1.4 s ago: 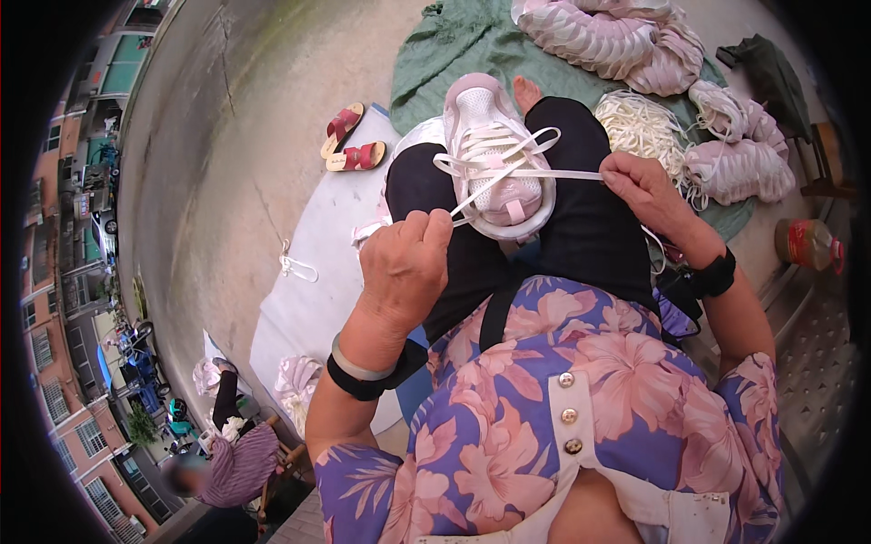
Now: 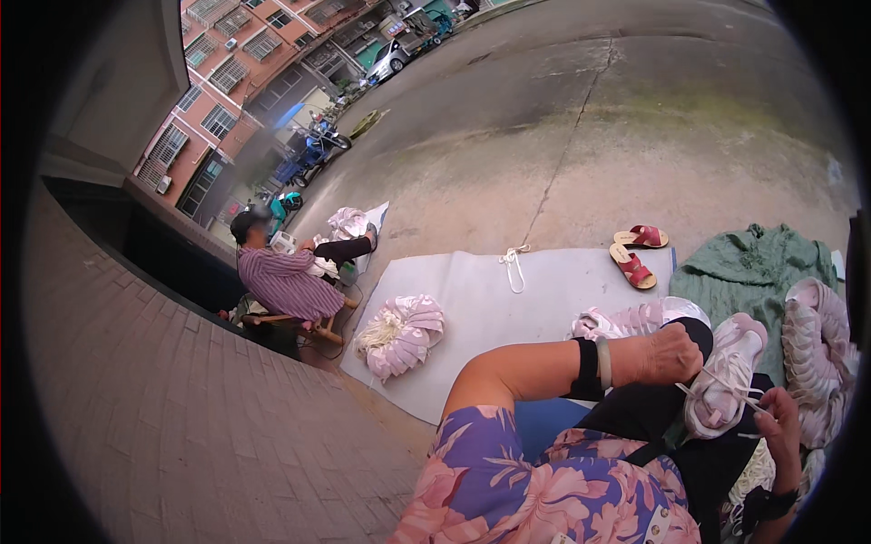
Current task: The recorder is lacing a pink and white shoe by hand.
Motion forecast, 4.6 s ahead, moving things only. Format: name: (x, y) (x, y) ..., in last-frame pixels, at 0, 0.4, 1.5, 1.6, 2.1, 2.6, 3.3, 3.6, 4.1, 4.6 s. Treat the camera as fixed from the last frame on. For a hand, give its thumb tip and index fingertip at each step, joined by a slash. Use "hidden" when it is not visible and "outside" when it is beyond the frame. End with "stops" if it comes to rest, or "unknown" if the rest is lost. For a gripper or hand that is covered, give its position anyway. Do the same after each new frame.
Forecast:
left hand: (684, 365)/(682, 361) (659, 356)/(658, 352) (693, 362)/(689, 370) (694, 363)/(692, 369) (696, 359)/(696, 364) (695, 366)/(689, 372) (704, 441)/(704, 436) (736, 401)/(724, 402) (731, 411)/(723, 417) (726, 409)/(722, 415)
right hand: (759, 420)/(767, 409) (768, 456)/(769, 455) (744, 414)/(738, 415) (740, 417)/(735, 418) (747, 405)/(743, 404) (741, 406)/(740, 403) (739, 408)/(734, 405) (743, 407)/(736, 412) (739, 409)/(739, 411) (735, 410)/(734, 411)

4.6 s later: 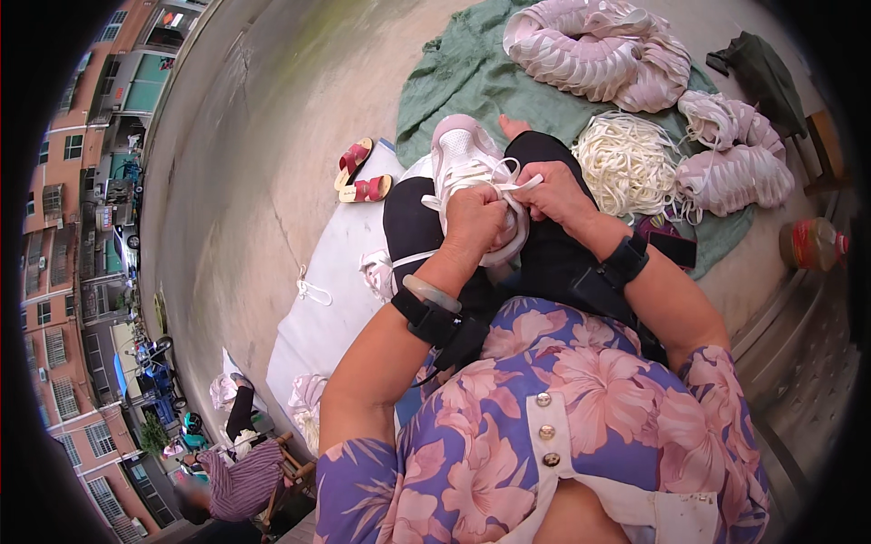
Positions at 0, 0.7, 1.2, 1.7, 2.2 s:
left hand: (502, 206)/(505, 214) (467, 251)/(468, 262) (442, 212)/(449, 213) (448, 205)/(455, 217) (458, 213)/(453, 217)
right hand: (512, 195)/(514, 195) (524, 194)/(521, 188) (477, 227)/(477, 226) (479, 218)/(481, 221) (470, 217)/(470, 217)

